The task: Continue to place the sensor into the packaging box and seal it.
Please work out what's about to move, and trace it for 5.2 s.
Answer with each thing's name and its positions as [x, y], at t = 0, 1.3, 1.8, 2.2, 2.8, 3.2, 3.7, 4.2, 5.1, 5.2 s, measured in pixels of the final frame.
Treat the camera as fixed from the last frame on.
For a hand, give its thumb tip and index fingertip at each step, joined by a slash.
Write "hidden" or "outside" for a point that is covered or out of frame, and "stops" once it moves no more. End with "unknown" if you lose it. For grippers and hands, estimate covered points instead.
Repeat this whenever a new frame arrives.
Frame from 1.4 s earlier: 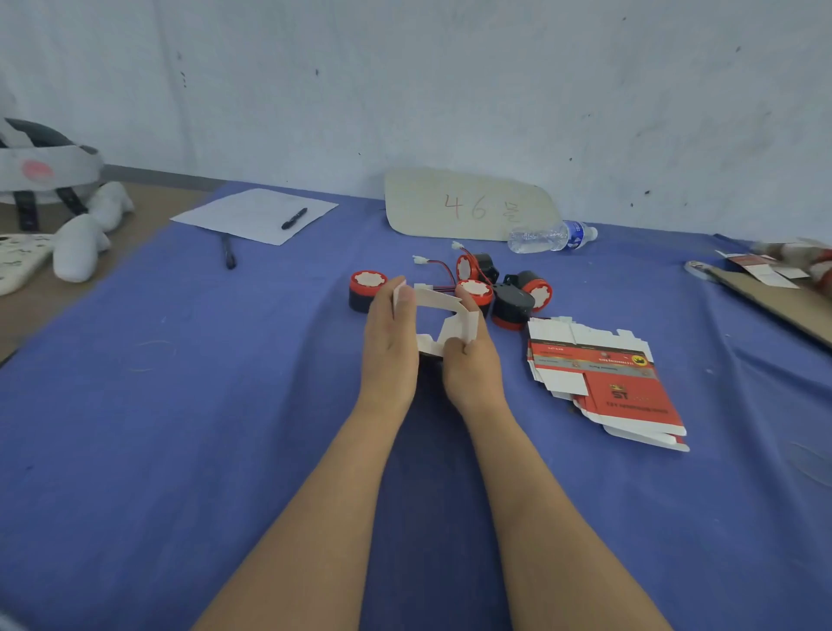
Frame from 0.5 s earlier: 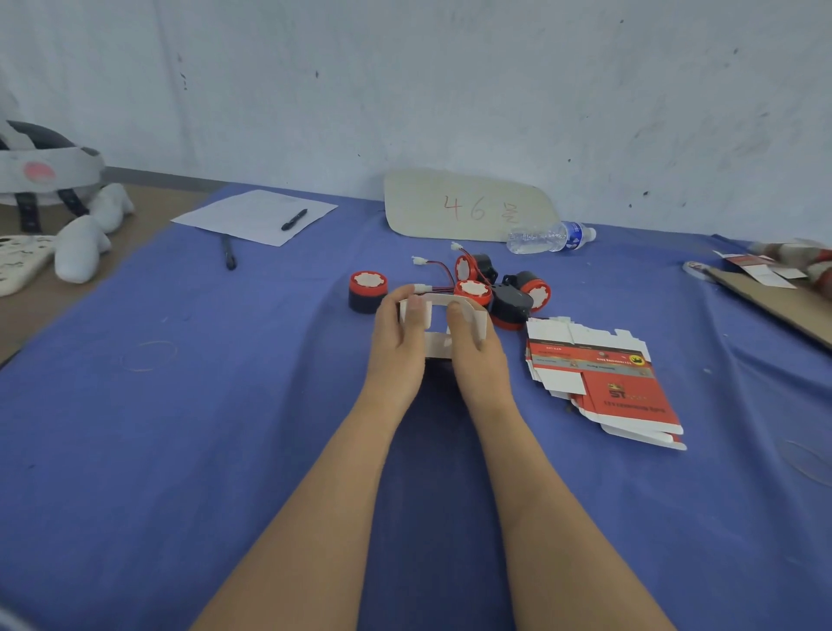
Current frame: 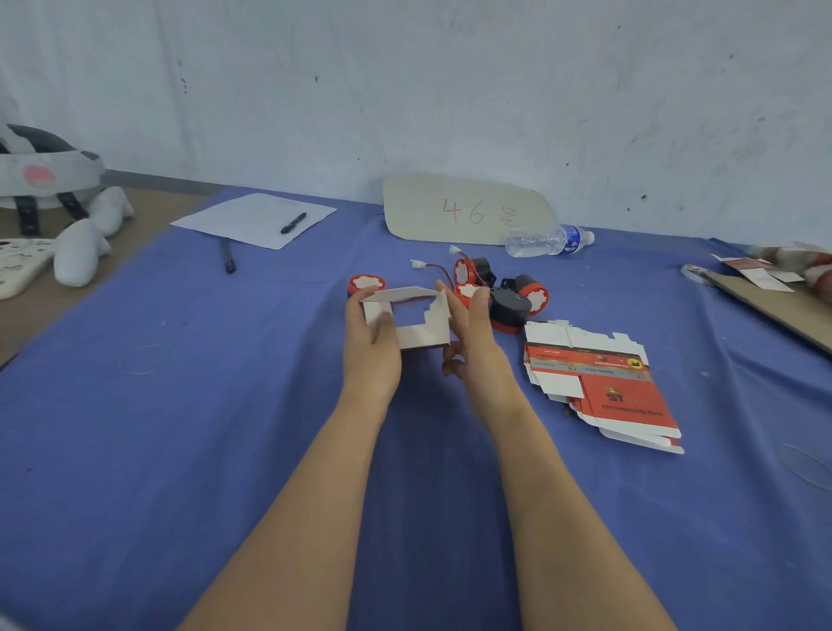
small red packaging box: [408, 320] [424, 331] [427, 329] [427, 326] [418, 319] [426, 315] [427, 333] [426, 343] [409, 317] [411, 320]
left hand: [379, 314]/[381, 288] [398, 295]/[427, 280] [393, 287]/[393, 274] [391, 293]/[422, 299] [390, 283]/[386, 283] [396, 295]/[403, 287] [404, 299]/[411, 294] [384, 298]/[401, 305] [384, 281]/[395, 285] [385, 281]/[401, 290]
right hand: [464, 285]/[428, 282] [417, 326]/[432, 303] [436, 312]/[432, 298] [442, 331]/[439, 297] [449, 302]/[433, 287] [444, 310]/[435, 294] [449, 302]/[426, 317] [437, 306]/[421, 318] [463, 301]/[432, 314] [464, 306]/[440, 316]

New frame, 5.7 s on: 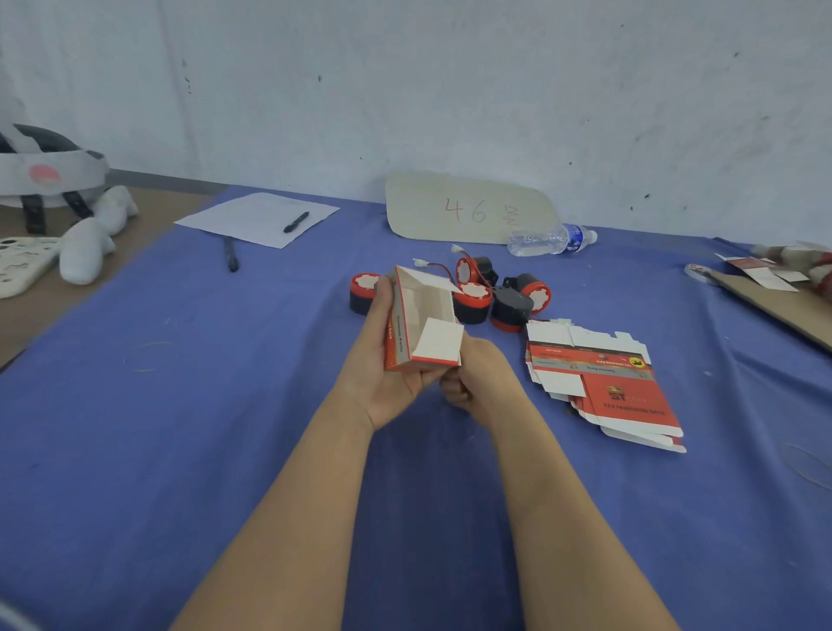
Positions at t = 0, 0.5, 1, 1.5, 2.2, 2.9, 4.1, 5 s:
small red packaging box: [422, 323] [418, 312] [436, 338] [435, 342] [294, 304] [297, 298] [400, 321] [429, 340]
round red and black sensor: [364, 293] [364, 293] [364, 293] [364, 293] [355, 286] [371, 287] [403, 315] [411, 338]
left hand: [392, 281]/[442, 290] [409, 291]/[394, 274] [380, 310]/[388, 334] [386, 329]/[402, 342] [284, 317]/[259, 326] [282, 320]/[266, 315] [374, 323]/[394, 326] [424, 334]/[409, 320]
right hand: [444, 333]/[450, 355] [453, 294]/[433, 307] [499, 317]/[496, 308] [473, 330]/[467, 368] [374, 298]/[382, 268] [362, 294]/[384, 272] [394, 321]/[415, 288] [493, 311]/[490, 302]

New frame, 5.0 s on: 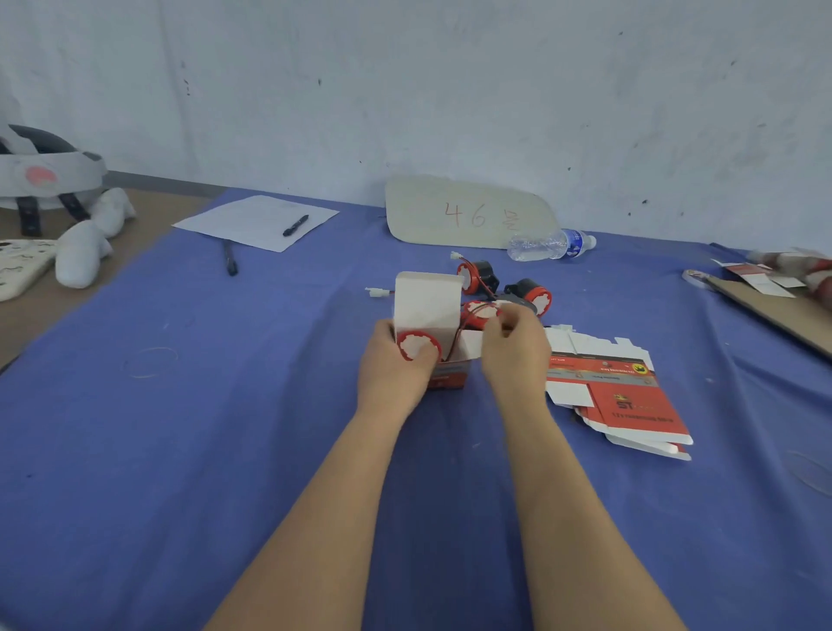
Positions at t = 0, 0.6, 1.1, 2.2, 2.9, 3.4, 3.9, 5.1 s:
small red packaging box: [433, 346] [451, 355] [434, 349] stops
round red and black sensor: [419, 346] [438, 354] [424, 348] [426, 348] [425, 348] [425, 349] [429, 350] [432, 346]
left hand: [427, 340]/[413, 327] [440, 343]/[419, 323] [422, 340]/[405, 320] [423, 338]/[401, 314] [421, 341]/[399, 321] [420, 338]/[398, 316] [422, 339]/[403, 325] [411, 340]/[385, 301]
right hand: [497, 318]/[493, 308] [522, 282]/[532, 263] [469, 313]/[473, 309] [459, 305]/[463, 311] [470, 342]/[451, 312] [452, 332]/[451, 316] [460, 333]/[482, 315] [451, 341]/[478, 291]

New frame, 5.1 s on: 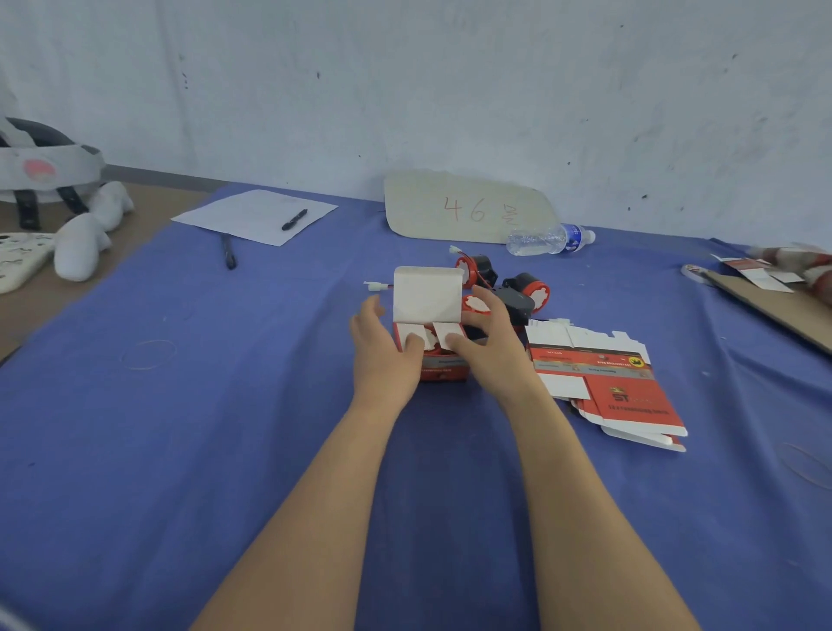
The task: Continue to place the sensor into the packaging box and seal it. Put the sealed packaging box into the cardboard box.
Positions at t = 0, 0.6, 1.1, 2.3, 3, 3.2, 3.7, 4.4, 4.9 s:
small red packaging box: [433, 342] [437, 344] [438, 344] [433, 338] [647, 296] outside hidden hidden hidden
small red packaging box: [606, 380] [606, 380] [606, 380] [606, 380] [606, 380] [606, 380] [606, 380] [592, 369] [517, 272]
left hand: [409, 333]/[383, 294] [405, 333]/[413, 311] [421, 324]/[429, 321] [420, 332]/[392, 301] [632, 283]/[609, 249] outside outside [563, 355]/[548, 346] [486, 247]/[473, 257]
right hand: [449, 334]/[475, 284] [443, 339]/[445, 311] [448, 342]/[450, 310] [450, 323]/[443, 327] [702, 292]/[688, 297] outside outside [624, 385]/[625, 372] [555, 296]/[581, 259]

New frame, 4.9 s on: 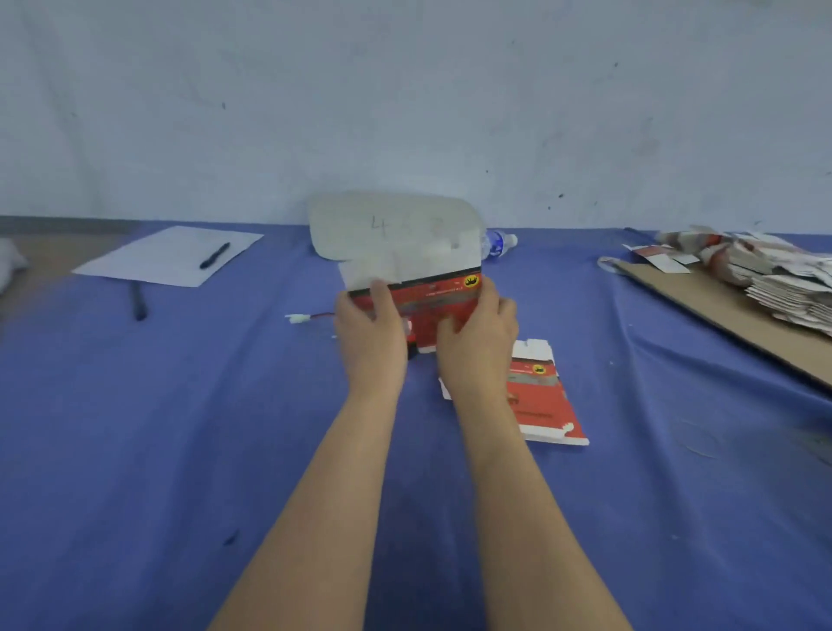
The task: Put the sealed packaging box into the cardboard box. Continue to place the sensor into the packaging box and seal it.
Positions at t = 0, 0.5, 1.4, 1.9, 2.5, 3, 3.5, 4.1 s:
small red packaging box: [413, 297] [310, 334] [351, 347] [349, 345] [332, 354] [311, 365] [322, 367] [319, 368]
left hand: [377, 279]/[372, 287] [270, 328]/[253, 311] [307, 331]/[313, 309] [329, 337]/[326, 325] [311, 354]/[315, 327] [282, 349]/[302, 321] [292, 338]/[314, 331] [281, 339]/[308, 317]
right hand: [453, 315]/[475, 277] [362, 321]/[335, 333] [372, 360]/[372, 336] [364, 319]/[362, 327] [353, 351]/[339, 327] [304, 349]/[299, 343] [320, 358]/[320, 336] [319, 354]/[315, 336]

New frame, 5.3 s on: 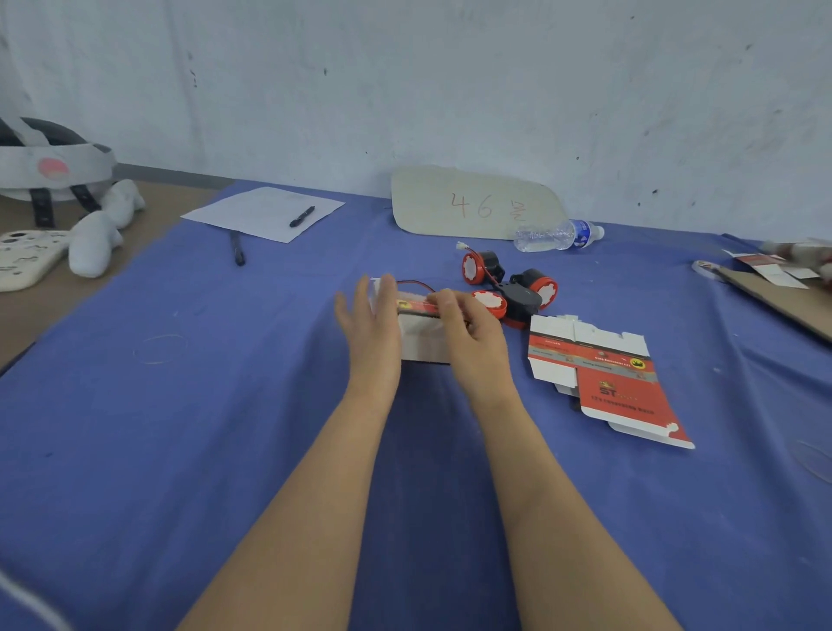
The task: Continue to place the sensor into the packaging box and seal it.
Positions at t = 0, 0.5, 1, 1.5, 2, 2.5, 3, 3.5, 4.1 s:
small red packaging box: [420, 327] [460, 334] [440, 326] [435, 312] [424, 311] [407, 324] [424, 334] [414, 304] [436, 323]
left hand: [387, 277]/[395, 279] [437, 302]/[451, 302] [422, 291]/[428, 301] [412, 316]/[414, 282] [393, 266]/[413, 294] [386, 268]/[406, 291] [384, 268]/[442, 290] [383, 275]/[390, 278] [386, 303]/[395, 340]
right hand: [440, 293]/[425, 295] [513, 284]/[484, 300] [475, 288]/[466, 309] [455, 318]/[472, 295] [468, 280]/[443, 288] [453, 302]/[432, 293] [441, 332]/[441, 352] [441, 295]/[441, 304] [481, 299]/[465, 305]

